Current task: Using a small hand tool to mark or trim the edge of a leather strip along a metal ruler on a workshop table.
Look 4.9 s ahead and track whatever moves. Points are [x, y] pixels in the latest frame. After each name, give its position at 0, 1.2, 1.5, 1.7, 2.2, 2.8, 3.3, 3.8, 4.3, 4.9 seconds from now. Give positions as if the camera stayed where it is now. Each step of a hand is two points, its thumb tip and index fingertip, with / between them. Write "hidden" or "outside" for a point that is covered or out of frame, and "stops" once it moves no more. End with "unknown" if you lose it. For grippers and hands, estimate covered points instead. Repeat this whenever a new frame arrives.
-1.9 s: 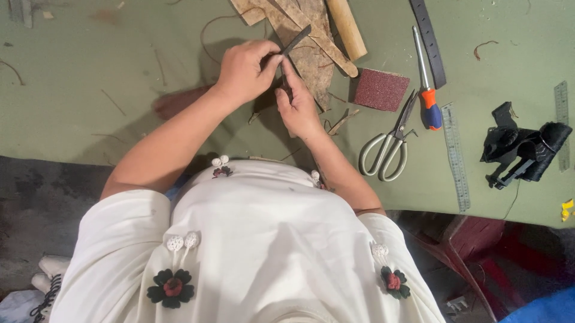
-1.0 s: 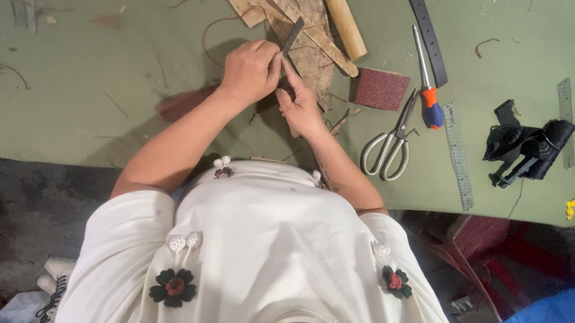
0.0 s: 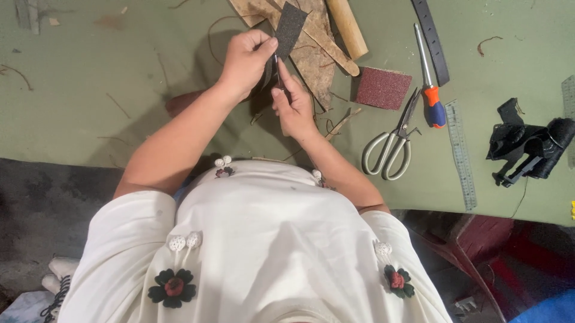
brown leather strip: [283, 40] [277, 64] [277, 63] [277, 64] [275, 74] [277, 61] [220, 9] [262, 17] [309, 27] [309, 33]
wooden-handled edge beveler: [281, 88] [288, 91] [288, 91] [288, 91] [315, 87] [360, 84] [420, 91] [375, 92] [343, 79] [328, 83]
left hand: [275, 40]/[269, 54] [274, 65]/[275, 63] [273, 64]/[275, 61] [274, 67]/[277, 61] [276, 70]/[276, 70] [267, 61]/[269, 63] [178, 12]/[195, 11] unknown
right hand: [276, 90]/[281, 62] [281, 87]/[278, 75] [283, 89]/[278, 78] [283, 89]/[278, 79] [312, 76]/[309, 60] [362, 74]/[362, 56] [431, 79]/[435, 61] [381, 72]/[382, 60] [328, 63]/[338, 37] [314, 69]/[333, 47]

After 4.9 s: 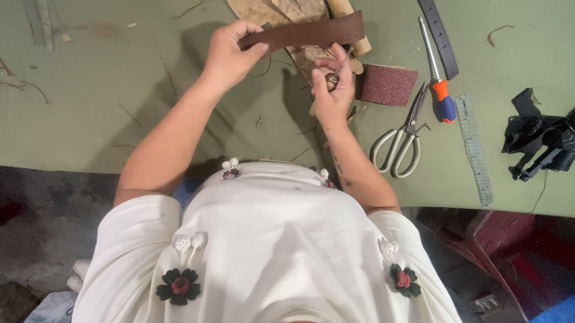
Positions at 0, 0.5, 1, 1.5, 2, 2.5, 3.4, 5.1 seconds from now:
brown leather strip: [310, 33] [319, 45] [324, 57] [323, 61] [325, 65] [328, 73] [330, 69] [327, 88]
wooden-handled edge beveler: [331, 83] [290, 88] [288, 86] [287, 86] [288, 83] [290, 84] [292, 88] [291, 89]
left hand: [263, 46]/[264, 41] [261, 44]/[264, 49] [262, 48]/[272, 49] [262, 49]/[272, 49] [264, 50]/[271, 52] [270, 48]/[264, 50] [277, 56]/[274, 58] unknown
right hand: [316, 69]/[334, 46] [283, 89]/[286, 62] [279, 88]/[280, 62] [279, 88]/[280, 63] [279, 85]/[279, 61] [278, 83]/[277, 59] [280, 85]/[278, 61] [284, 92]/[285, 67]

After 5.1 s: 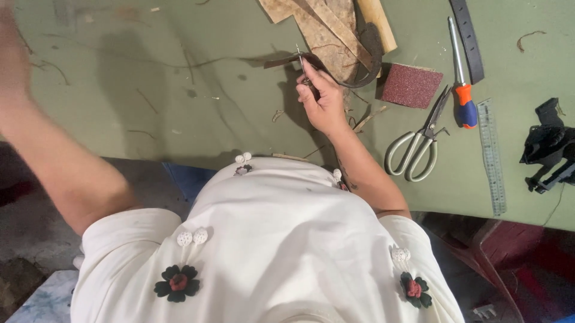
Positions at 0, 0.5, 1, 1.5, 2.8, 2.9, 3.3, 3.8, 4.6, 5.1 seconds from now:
brown leather strip: [346, 84] [348, 85] [344, 82] [345, 79] [350, 83] [349, 83] [352, 86] [356, 82] stops
right hand: [302, 86]/[304, 61] [301, 86]/[304, 61] [299, 86]/[301, 61] [299, 85]/[302, 60] [301, 80]/[305, 56] [301, 80]/[305, 57] [308, 74]/[309, 51] [308, 77]/[310, 44] [309, 79]/[309, 47] [305, 79]/[305, 64]

